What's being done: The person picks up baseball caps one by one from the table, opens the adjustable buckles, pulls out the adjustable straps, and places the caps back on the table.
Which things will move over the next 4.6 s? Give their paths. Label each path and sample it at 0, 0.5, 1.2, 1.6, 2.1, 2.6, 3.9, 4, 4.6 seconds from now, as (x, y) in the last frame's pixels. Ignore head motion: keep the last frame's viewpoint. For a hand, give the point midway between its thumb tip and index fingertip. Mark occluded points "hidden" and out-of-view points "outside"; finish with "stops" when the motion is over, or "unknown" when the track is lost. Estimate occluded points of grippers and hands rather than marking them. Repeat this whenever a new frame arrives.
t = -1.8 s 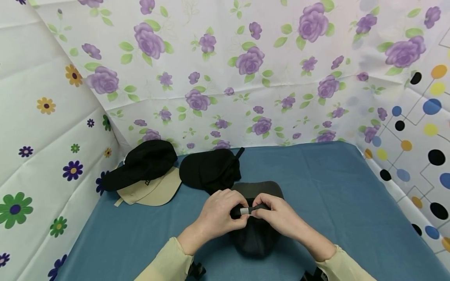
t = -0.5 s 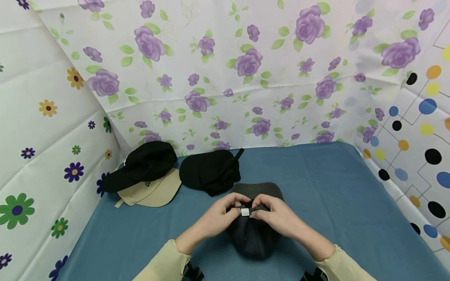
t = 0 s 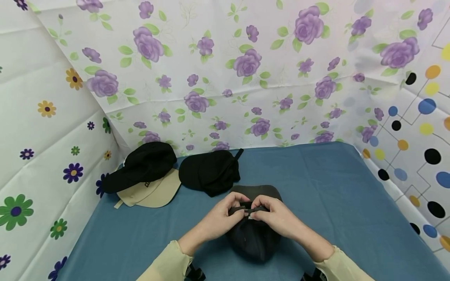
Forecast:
left hand: (244, 203) (242, 210) stops

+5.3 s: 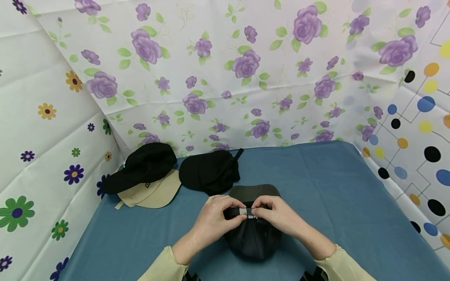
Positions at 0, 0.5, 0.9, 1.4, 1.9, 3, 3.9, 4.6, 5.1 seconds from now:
right hand: (249, 209) (250, 208) (252, 208) (253, 208) (255, 206) (257, 206) (261, 205) (264, 205) (267, 205)

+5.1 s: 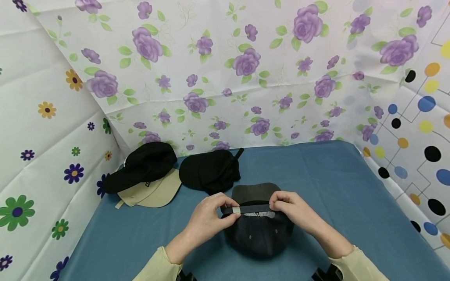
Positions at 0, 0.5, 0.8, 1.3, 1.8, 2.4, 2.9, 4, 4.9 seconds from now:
right hand: (267, 204) (269, 203) (271, 202) (274, 202) (276, 201) (279, 202) (280, 202) (278, 201) (279, 195)

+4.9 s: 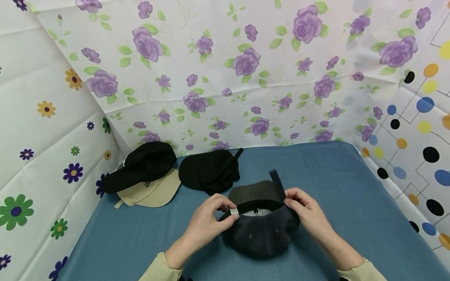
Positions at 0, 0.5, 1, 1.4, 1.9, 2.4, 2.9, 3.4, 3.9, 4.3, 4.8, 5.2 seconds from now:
dark gray baseball cap: (259, 219) (260, 220) (259, 220) (259, 220) (259, 220) (259, 220) (253, 220) (253, 220) (256, 220) (279, 203) (320, 167) (320, 167)
left hand: (235, 210) (234, 210) (234, 210) (234, 210) (233, 211) (233, 214) (222, 210) (210, 209) (220, 215) (245, 197) (270, 172) (252, 206)
right hand: (279, 195) (280, 200) (273, 196) (278, 199) (283, 204) (276, 194) (280, 194) (282, 200) (276, 210) (304, 189) (354, 165) (294, 191)

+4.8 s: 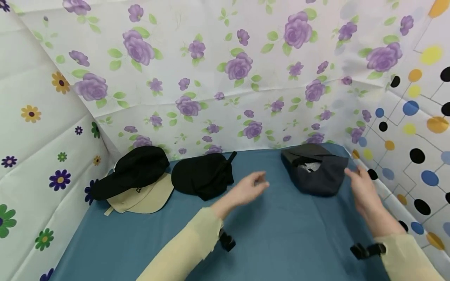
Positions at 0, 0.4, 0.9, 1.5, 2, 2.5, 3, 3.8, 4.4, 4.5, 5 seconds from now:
black baseball cap with buckle: (203, 175) (203, 175) (203, 175) (203, 175) (203, 176) (250, 138) (236, 173) (236, 173) (235, 176) (235, 177) (233, 193)
left hand: (264, 175) (246, 209) (197, 188) (173, 175) (172, 178) (177, 192) (177, 196) (211, 177) (219, 184) (219, 186) (216, 197)
right hand: (345, 166) (287, 193) (235, 195) (230, 167) (223, 163) (241, 145) (249, 224) (248, 167) (244, 179) (244, 181) (244, 193)

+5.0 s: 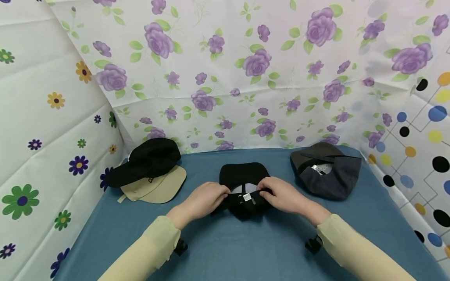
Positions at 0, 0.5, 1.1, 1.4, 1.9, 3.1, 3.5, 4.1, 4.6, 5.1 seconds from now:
black baseball cap with buckle: (245, 190) (242, 205) (242, 214) stops
left hand: (227, 193) (224, 206) (225, 219) (227, 219) (232, 221) (235, 208) (235, 208) (234, 210) (234, 215) (235, 215)
right hand: (255, 191) (255, 204) (256, 216) (257, 215) (249, 222) (244, 207) stops

